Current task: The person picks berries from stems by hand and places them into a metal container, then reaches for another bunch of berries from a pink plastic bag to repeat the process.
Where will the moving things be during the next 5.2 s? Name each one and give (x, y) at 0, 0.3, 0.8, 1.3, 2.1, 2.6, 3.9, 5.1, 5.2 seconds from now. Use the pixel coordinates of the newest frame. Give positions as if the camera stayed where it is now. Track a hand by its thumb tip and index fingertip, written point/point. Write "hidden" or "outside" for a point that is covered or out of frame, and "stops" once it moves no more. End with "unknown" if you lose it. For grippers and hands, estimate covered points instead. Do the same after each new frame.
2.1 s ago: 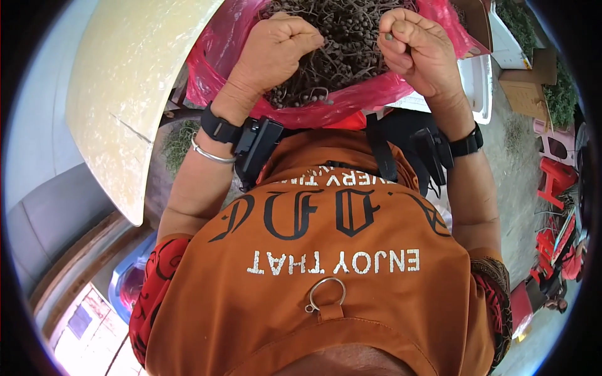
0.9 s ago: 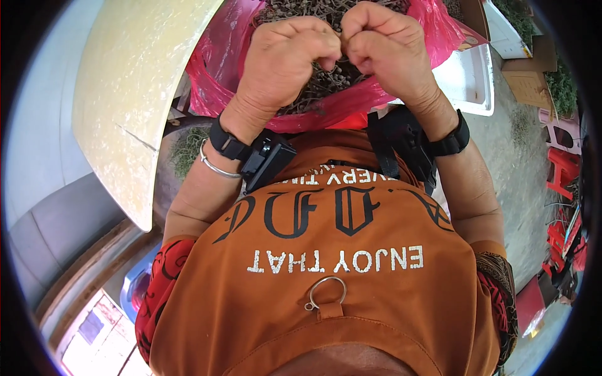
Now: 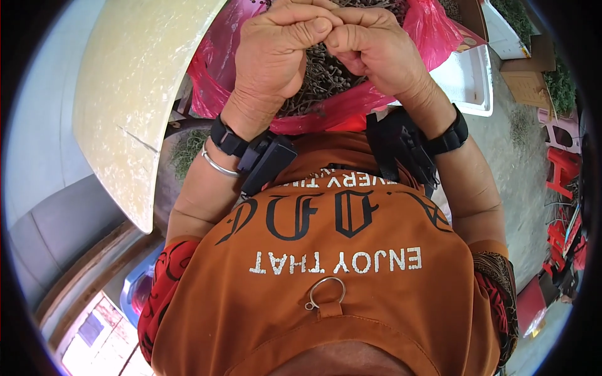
thin berry sprig: hidden hidden hidden (338, 67) (339, 82) hidden (329, 73) (319, 66) (321, 65)
left hand: (338, 20)/(346, 16) (308, 19)/(309, 15) (268, 144)/(274, 133) (337, 82)/(328, 74) (327, 98)/(318, 95) (334, 75)/(315, 77) (322, 75)/(335, 47) (320, 68)/(324, 47) (320, 68)/(324, 47)
right hand: (335, 32)/(332, 39) (352, 30)/(341, 28) (337, 68)/(335, 61) (343, 71)/(344, 68) (347, 99)/(351, 100) (346, 44)/(350, 57) (335, 79)/(336, 85) (327, 73)/(338, 72) (327, 73)/(335, 71)

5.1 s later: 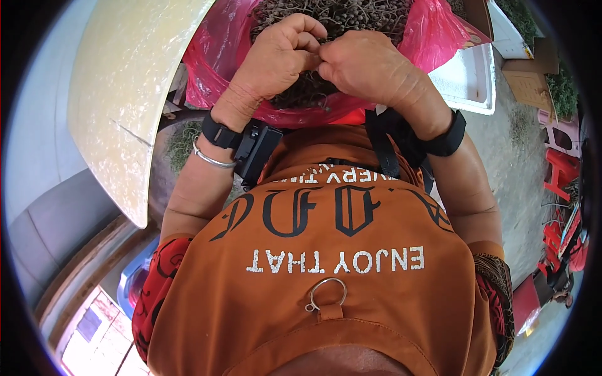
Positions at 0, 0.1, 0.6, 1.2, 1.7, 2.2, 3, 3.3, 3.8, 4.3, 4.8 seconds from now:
thin berry sprig: (319, 56) (321, 55) (310, 67) (315, 62) hidden hidden (326, 62) (325, 63) (322, 64) (318, 70) (314, 76)
left hand: (320, 59)/(324, 37) (320, 59)/(324, 37) (309, 66)/(319, 44) (314, 72)/(319, 44) (336, 64)/(328, 65) (328, 84)/(312, 82) (324, 61)/(318, 62) (336, 81)/(333, 68) (329, 69)/(316, 70) (330, 82)/(320, 77) (313, 75)/(311, 72)
right hand: (327, 64)/(338, 63) (326, 63)/(335, 62) (387, 22)/(381, 31) (321, 68)/(318, 66) (334, 48)/(344, 48) (364, 92)/(372, 87) (338, 74)/(345, 74) (337, 61)/(345, 63) (359, 33)/(357, 46) (330, 81)/(339, 85) (338, 62)/(343, 61)

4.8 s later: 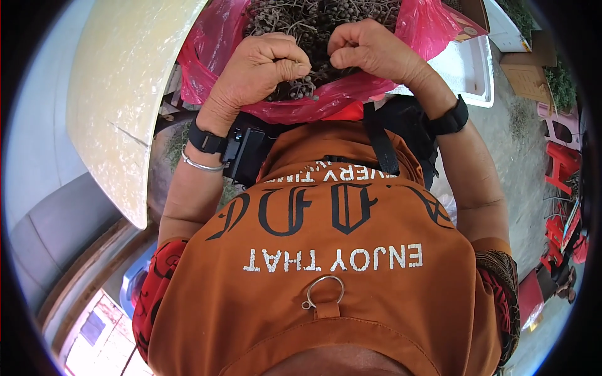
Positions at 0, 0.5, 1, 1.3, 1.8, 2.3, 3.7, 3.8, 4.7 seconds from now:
thin berry sprig: (309, 71) (311, 66) (321, 57) (324, 53) (320, 58) (316, 63) hidden hidden hidden
left hand: (308, 70)/(306, 67) (307, 66)/(305, 63) (316, 68)/(313, 64) (323, 70)/(317, 64) (309, 61)/(296, 63) (312, 63)/(310, 59) (334, 66)/(325, 60) (335, 66)/(326, 60) (324, 63)/(321, 58)
right hand: (333, 57)/(338, 56) (336, 57)/(340, 49) (333, 65)/(340, 60) (336, 59)/(346, 61) (359, 65)/(364, 80) (337, 55)/(344, 55) (321, 52)/(339, 55) (319, 52)/(337, 55) (331, 50)/(331, 48)

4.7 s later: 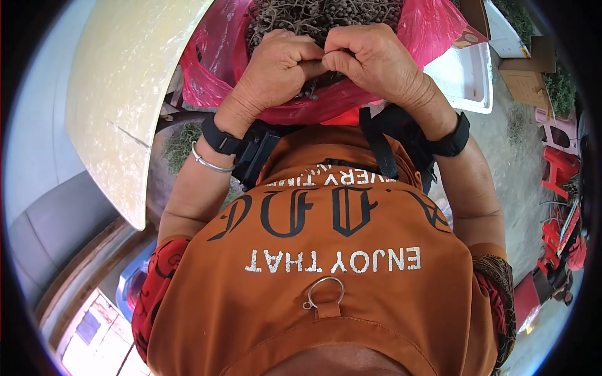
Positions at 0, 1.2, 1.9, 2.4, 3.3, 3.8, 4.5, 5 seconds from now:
thin berry sprig: hidden hidden hidden (323, 86) (371, 62) (367, 61) (360, 60) hidden
handful of grey-green berries: hidden hidden hidden (409, 38) hidden hidden (419, 80) (398, 74)
left hand: (325, 68)/(322, 63) (317, 53)/(309, 55) (325, 87)/(324, 86) (316, 91)/(307, 88) (362, 59)/(359, 55) (350, 65)/(344, 63) (350, 62)/(347, 59) (373, 72)/(365, 61)
right hand: (333, 55)/(332, 53) (327, 63)/(341, 57) (348, 95)/(357, 93) (398, 7)/(392, 21) (378, 59)/(381, 66) (394, 87)/(403, 103) (406, 54)/(400, 54) (388, 43)/(381, 44)

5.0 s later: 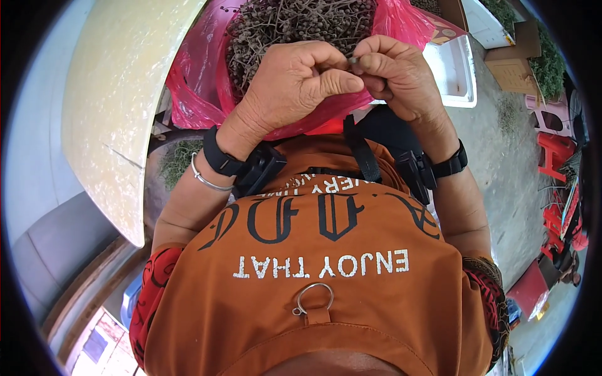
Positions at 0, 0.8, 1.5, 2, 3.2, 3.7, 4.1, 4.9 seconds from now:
handful of grey-green berries: (374, 79) (363, 67) (352, 56) hidden hidden hidden hidden hidden
left hand: (350, 81)/(341, 70) (323, 92)/(325, 90) (297, 60)/(295, 70) (307, 86)/(293, 92) (240, 133)/(224, 134) (221, 168)/(213, 166) (210, 174)/(211, 176) (205, 176)/(204, 174)
right hand: (362, 50)/(356, 52) (335, 83)/(334, 78) (329, 37)/(326, 43) (300, 80)/(317, 96) outside (474, 5)/(471, 5) outside unknown

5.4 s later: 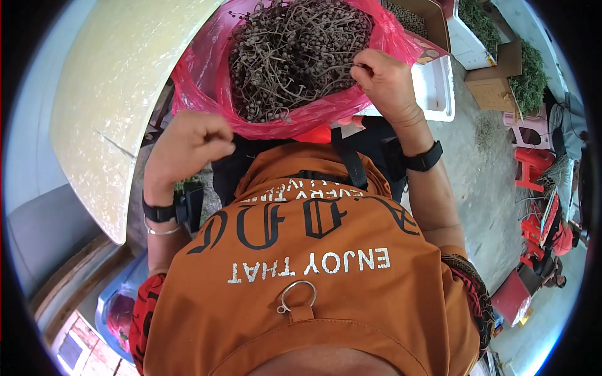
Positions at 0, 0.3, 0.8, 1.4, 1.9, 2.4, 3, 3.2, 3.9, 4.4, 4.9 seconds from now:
short berry sprig: (356, 66) (354, 85) (353, 112) (350, 98) (348, 85) (338, 92) (326, 93) (325, 106) (324, 90) (315, 99) (314, 76)
left hand: (228, 148)/(222, 146) (344, 90)/(344, 83) (347, 117)/(336, 111) (323, 120)/(308, 118) (339, 97)/(335, 90) (331, 106)/(332, 100) (323, 96)/(322, 100) (320, 109)/(311, 114) (328, 109)/(318, 111) (317, 109)/(309, 120) (314, 86)/(301, 104)
right hand: (355, 66)/(357, 62) (361, 85)/(361, 81) (358, 106)/(356, 106) (412, 97)/(403, 107) (349, 88)/(349, 76) (333, 98)/(342, 91) (327, 96)/(333, 92) (325, 105)/(329, 105) (322, 108)/(333, 95) (323, 109)/(328, 104) (326, 92)/(334, 98)

